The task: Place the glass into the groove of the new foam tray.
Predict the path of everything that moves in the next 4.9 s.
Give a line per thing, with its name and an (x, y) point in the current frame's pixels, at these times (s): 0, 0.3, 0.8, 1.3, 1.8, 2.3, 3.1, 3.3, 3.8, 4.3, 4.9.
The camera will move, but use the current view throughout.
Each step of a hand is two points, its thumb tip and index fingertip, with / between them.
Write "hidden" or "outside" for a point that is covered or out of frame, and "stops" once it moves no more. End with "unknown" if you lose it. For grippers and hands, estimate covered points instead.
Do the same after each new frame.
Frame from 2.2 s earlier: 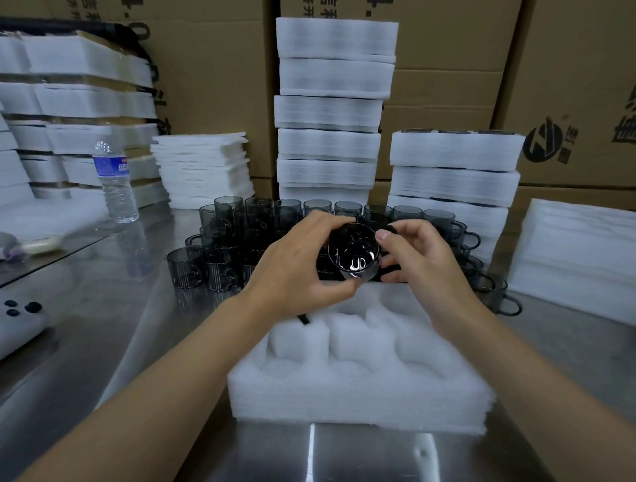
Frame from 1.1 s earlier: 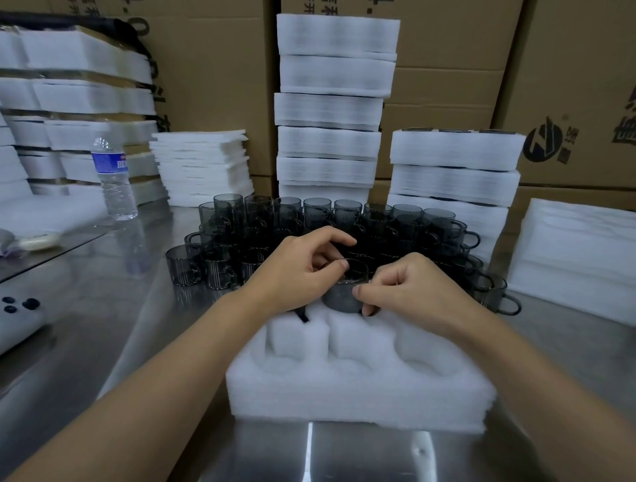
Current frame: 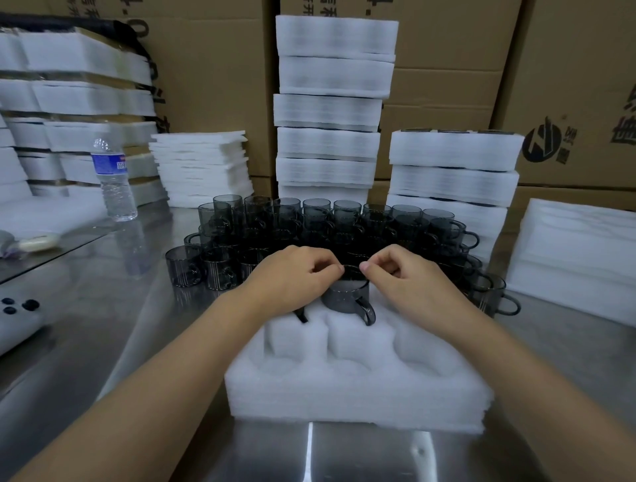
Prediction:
smoky gray glass mug: (489, 294) (489, 294) (489, 294) (489, 294) (476, 298) (479, 299) (498, 287) (481, 261) (357, 258) (350, 258) (355, 251)
left hand: (341, 263)/(346, 272) (354, 267)/(340, 281) (356, 296)/(337, 293) (350, 289)/(337, 293) (346, 281)/(334, 294) (345, 281)/(335, 295) (343, 280)/(338, 292) (342, 280)/(345, 282) (351, 275)/(347, 211) (345, 284)/(346, 212) (350, 278)/(347, 213)
right hand: (359, 262)/(365, 270) (359, 264)/(352, 272) (353, 283)/(355, 272) (357, 284)/(358, 281) (466, 281)/(468, 265) (486, 295)/(483, 290) (517, 280)/(519, 286) (502, 262)/(499, 264) (369, 267)/(364, 260) (347, 283)/(345, 240) (349, 274)/(360, 219)

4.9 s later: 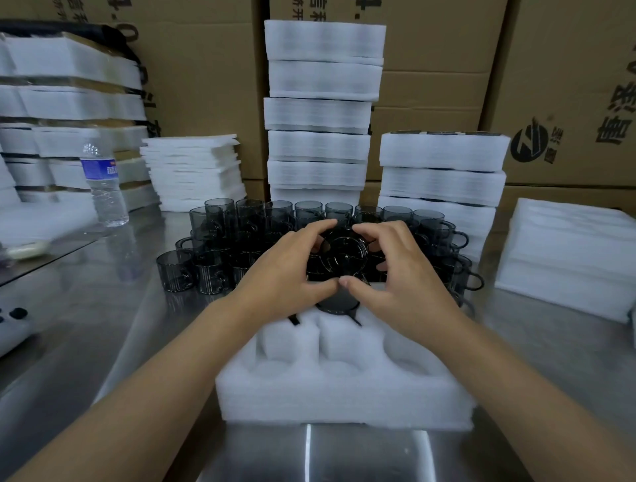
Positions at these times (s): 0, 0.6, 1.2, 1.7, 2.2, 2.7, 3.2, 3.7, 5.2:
smoky gray glass mug: (344, 253) (348, 251) (349, 252) (350, 251) (358, 253) (405, 263) (397, 287) (394, 290) hidden
left hand: (341, 280)/(338, 216) (345, 278)/(340, 218) (347, 273)/(340, 222) (347, 273)/(339, 223) (347, 274)/(348, 231) (348, 275)/(350, 239) (339, 274)/(344, 277) (338, 274)/(343, 280) (341, 277)/(342, 282)
right hand: (340, 276)/(349, 221) (342, 271)/(355, 219) (345, 266)/(358, 217) (346, 268)/(358, 216) (343, 269)/(364, 222) (406, 257)/(393, 231) (399, 286)/(381, 256) (390, 285)/(381, 264) (336, 314)/(336, 275)

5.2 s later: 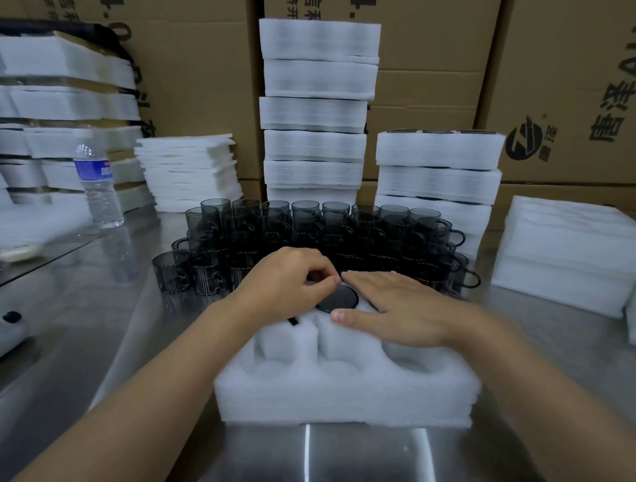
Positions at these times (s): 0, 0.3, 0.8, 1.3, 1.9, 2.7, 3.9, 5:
smoky gray glass mug: (437, 291) (437, 291) (437, 291) (437, 291) (438, 290) (371, 228) (338, 247) (342, 253)
left hand: (338, 276)/(340, 281) (338, 279)/(340, 283) (338, 279)/(341, 283) (337, 278)/(340, 284) (337, 277)/(340, 284) (344, 272)/(344, 226) (346, 275)/(333, 224) (345, 286)/(330, 236)
right hand: (334, 313)/(334, 274) (334, 305)/(331, 271) (335, 301)/(329, 272) (453, 276)/(426, 259) (445, 295)/(433, 290) (384, 240)/(383, 235) (356, 270)/(348, 231) (330, 280)/(346, 227)

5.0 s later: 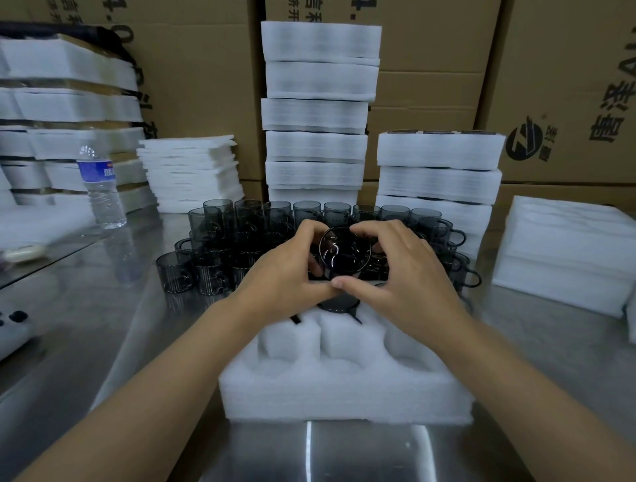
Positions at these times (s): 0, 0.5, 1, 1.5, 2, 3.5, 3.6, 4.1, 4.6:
smoky gray glass mug: (345, 252) (350, 262) (318, 264) (276, 318) (273, 330) (271, 347) stops
left hand: (347, 286)/(332, 236) (346, 294)/(332, 243) (304, 251)/(320, 244) (253, 277)/(261, 307) (263, 298)/(257, 306) (244, 347)/(229, 334) (245, 346)/(229, 332) (265, 250)/(241, 257) (263, 281)/(257, 260)
right hand: (332, 279)/(347, 227) (335, 285)/(346, 227) (309, 299)/(305, 232) (266, 350)/(260, 273) (262, 361)/(249, 289) (249, 371)/(263, 317) (251, 372)/(265, 317) (279, 362)/(268, 321) (284, 361)/(270, 320)

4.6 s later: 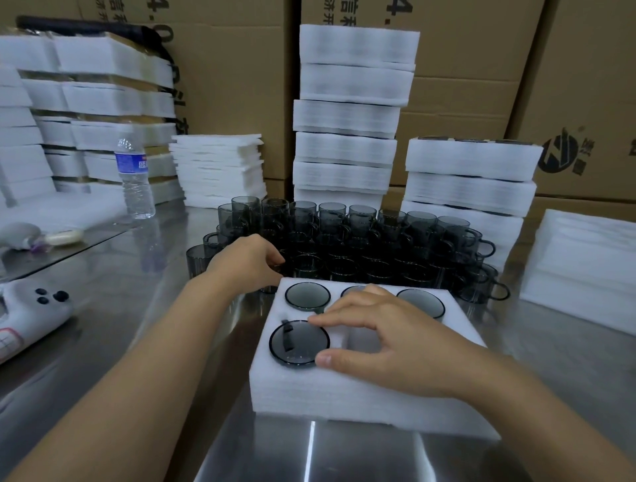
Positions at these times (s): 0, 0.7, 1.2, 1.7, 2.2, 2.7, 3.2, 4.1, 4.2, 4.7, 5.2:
smoky gray glass mug: (269, 273) (274, 247) (345, 224) (369, 264) (392, 254) (387, 256) (390, 262) (393, 271) (393, 271) (380, 266) (377, 258)
left hand: (289, 279)/(283, 258) (292, 242)/(282, 228) (359, 246)/(355, 214) (381, 275)/(389, 243) (384, 270)/(398, 219) (386, 287)/(385, 215) (384, 297)/(391, 228) (394, 311)/(401, 223) (394, 312)/(404, 221) (398, 307)/(390, 220) (392, 296)/(379, 212)
right hand: (316, 359)/(299, 318) (316, 357)/(300, 313) (396, 236)/(384, 237) (394, 239)/(393, 241) (404, 236)/(397, 242) (401, 238)/(388, 247) (404, 233)/(393, 238) (373, 252)/(394, 224) (379, 251)/(385, 229) (409, 224)/(390, 234) (416, 228)/(391, 232)

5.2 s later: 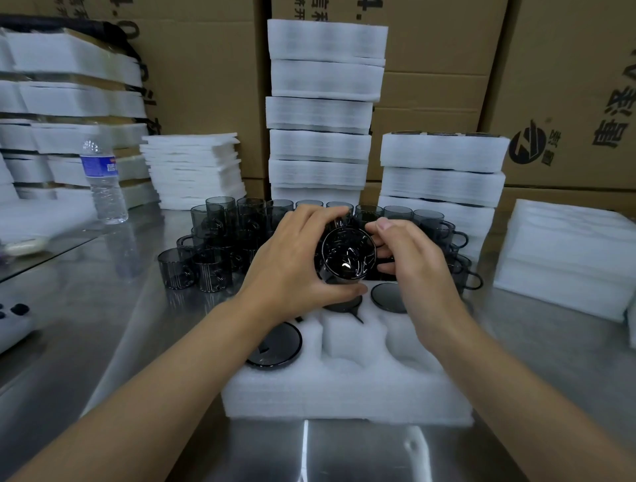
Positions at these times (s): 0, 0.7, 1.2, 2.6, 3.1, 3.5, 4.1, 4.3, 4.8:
smoky gray glass mug: (348, 253) (341, 251) (347, 253) (347, 333) (349, 337) (347, 340) (347, 347) stops
left hand: (365, 291)/(350, 208) (365, 280)/(345, 206) (354, 284)/(346, 209) (332, 321)/(360, 286) (325, 323)/(333, 271) (323, 329)/(337, 278) (323, 348)/(338, 276) stops
right hand: (383, 222)/(360, 227) (348, 237)/(350, 225) (330, 277)/(345, 221) (350, 370)/(321, 311) (340, 294)/(334, 273) (334, 307)/(332, 277) (331, 332)/(333, 280) (335, 353)/(333, 276) (328, 332)/(331, 279)

